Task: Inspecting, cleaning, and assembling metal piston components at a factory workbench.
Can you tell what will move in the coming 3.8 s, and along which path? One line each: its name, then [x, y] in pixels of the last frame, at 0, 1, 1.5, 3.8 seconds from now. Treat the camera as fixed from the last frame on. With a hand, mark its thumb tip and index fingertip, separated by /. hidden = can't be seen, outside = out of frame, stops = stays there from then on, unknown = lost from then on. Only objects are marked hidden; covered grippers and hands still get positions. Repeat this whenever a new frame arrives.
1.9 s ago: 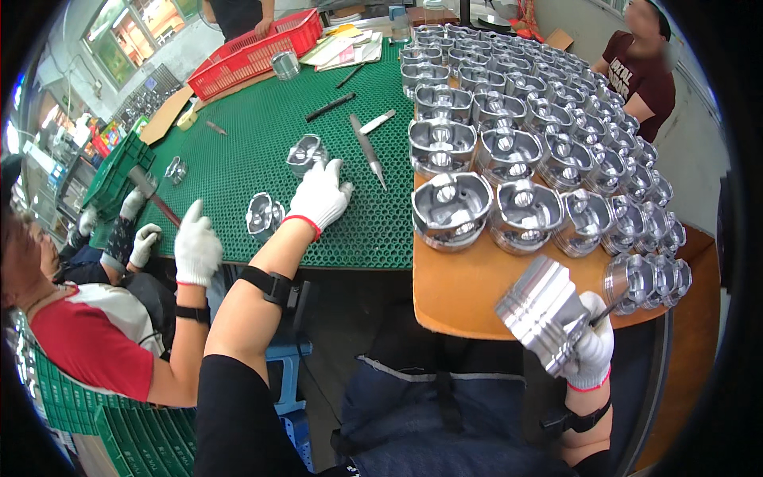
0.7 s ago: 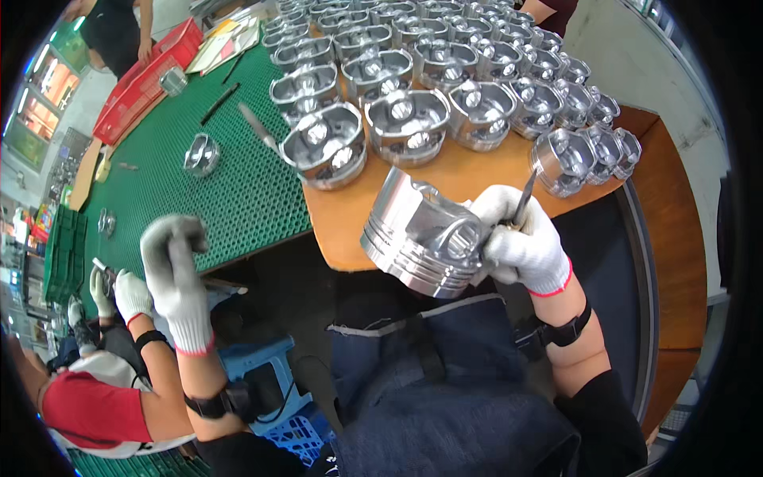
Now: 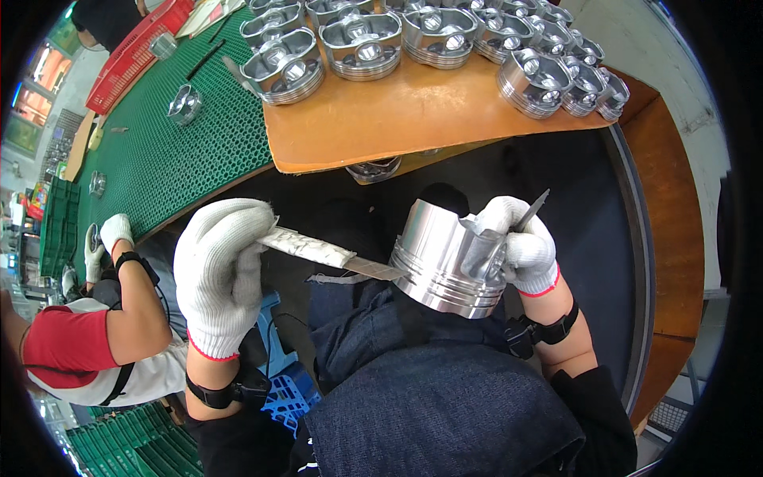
silver metal piston: [451, 260] [434, 244] [378, 238] [259, 258]
white-handled knife: [328, 253] [221, 158] [213, 109] [213, 109]
thin pointed metal scraper: [532, 211] [502, 201] hidden hidden
left hand: [259, 238]/[263, 215] [199, 180]/[201, 173] [275, 196]/[271, 155] [199, 262]/[291, 215]
right hand: [502, 253]/[482, 231] [486, 240]/[467, 232] [428, 260]/[424, 246] [664, 379]/[648, 397]

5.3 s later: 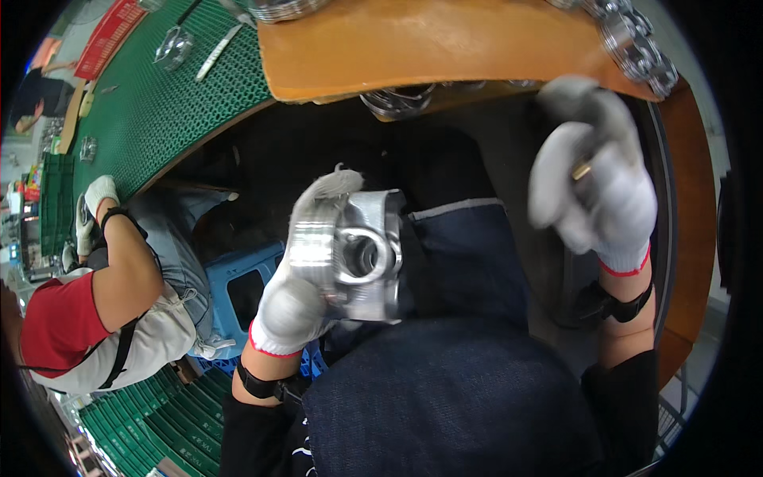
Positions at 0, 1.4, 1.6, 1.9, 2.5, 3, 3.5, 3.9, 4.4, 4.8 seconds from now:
silver metal piston: [348, 254] [190, 122] [163, 123] [159, 107] hidden hidden hidden hidden hidden hidden
thin pointed metal scraper: [583, 171] hidden hidden hidden hidden hidden [417, 231] [437, 217] [488, 199] [520, 188]
silver metal piston: [632, 48] [632, 48] [632, 48] [673, 74] [564, 364] [431, 257] [368, 226] [402, 244] [457, 253] [201, 152]
left hand: [322, 308]/[311, 178] [159, 136]/[179, 114] [149, 135]/[155, 123] [198, 177]/[191, 155] [405, 345]/[460, 170] [438, 354]/[394, 170] [423, 335]/[279, 176] [420, 315]/[350, 179] [466, 318]/[428, 212] [160, 169]/[196, 130]
right hand: [588, 169]/[538, 91] [484, 256]/[471, 240] [476, 247]/[459, 225] [648, 103]/[656, 73] [536, 272]/[526, 233] [507, 235]/[474, 218] [459, 233]/[419, 217] [500, 215]/[465, 195] [461, 258]/[435, 239] [533, 208]/[509, 180]

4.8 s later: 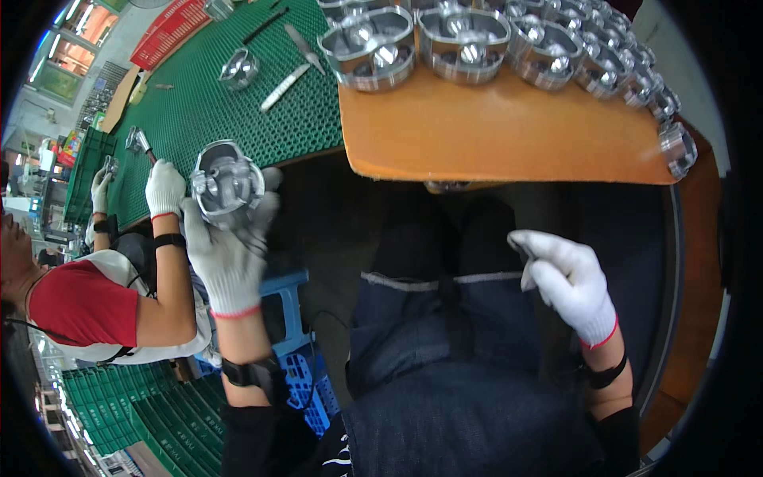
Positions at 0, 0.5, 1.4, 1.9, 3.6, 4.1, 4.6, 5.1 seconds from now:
thin pointed metal scraper: [522, 252] [513, 261] [493, 279] hidden hidden hidden hidden hidden
silver metal piston: [228, 185] [202, 156] hidden hidden hidden hidden hidden hidden
silver metal piston: [677, 149] [674, 149] [449, 308] [464, 324] [351, 338] [356, 349] [256, 232] [230, 147]
left hand: [189, 194]/[225, 164] [205, 184]/[195, 173] [456, 371]/[403, 229] [448, 391]/[436, 265] [267, 304]/[395, 249] [282, 294]/[413, 261] [200, 256]/[267, 200] [214, 163]/[206, 153]
right hand: [533, 272]/[512, 242] [674, 175]/[685, 149] [553, 288]/[522, 269] [517, 315]/[494, 298] unknown

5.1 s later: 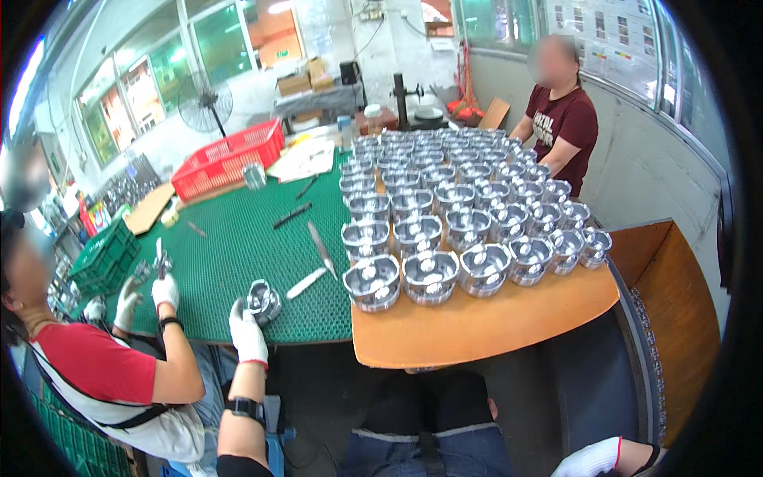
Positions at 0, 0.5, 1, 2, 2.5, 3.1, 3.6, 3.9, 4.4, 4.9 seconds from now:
thin pointed metal scraper: hidden hidden hidden [443, 429] [449, 425] [456, 420] [471, 384] [479, 358] [490, 318] [470, 331]
silver metal piston: [372, 283] [378, 279] [296, 338] [407, 442] [414, 435] [386, 429] [410, 442] [340, 397] [239, 305] [242, 306]
silver metal piston: [430, 275] [430, 275] [430, 275] [430, 275] [430, 275] [430, 275] [430, 275] [430, 275] [430, 275] [404, 346]
left hand: [246, 310]/[241, 299] [369, 319]/[362, 278] [271, 339]/[295, 316] outside/[392, 411] outside/[407, 417] [344, 423]/[385, 398] outside/[418, 425] [344, 413]/[346, 371] [228, 314]/[220, 303] [365, 426]/[346, 389]
right hand: outside outside [542, 476]/[528, 475] [455, 436]/[434, 431] [462, 439]/[442, 427] [481, 420]/[458, 404] [447, 449]/[440, 441] [454, 416]/[437, 404] [485, 329]/[480, 297] [448, 359]/[447, 341]

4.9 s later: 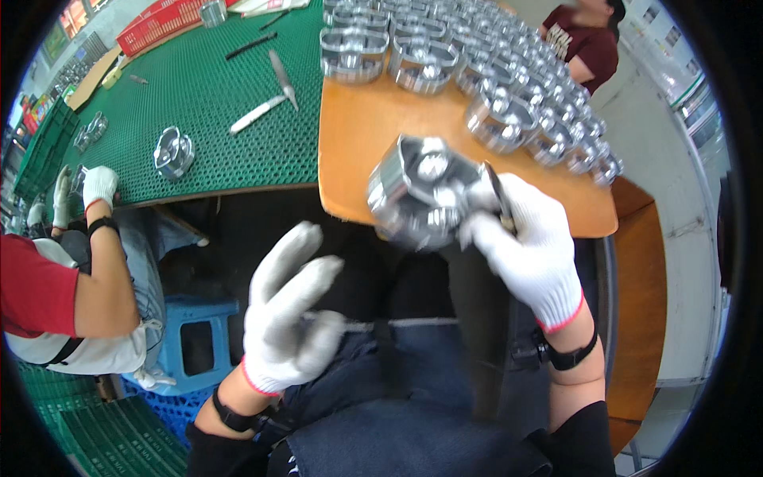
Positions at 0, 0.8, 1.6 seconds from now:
silver metal piston: [423, 193] [388, 340] [372, 332]
left hand: [337, 321]/[314, 260] [394, 403]/[371, 279] [404, 397]/[350, 269]
right hand: [463, 229]/[461, 203] [457, 330]/[428, 318] [445, 329]/[420, 314]

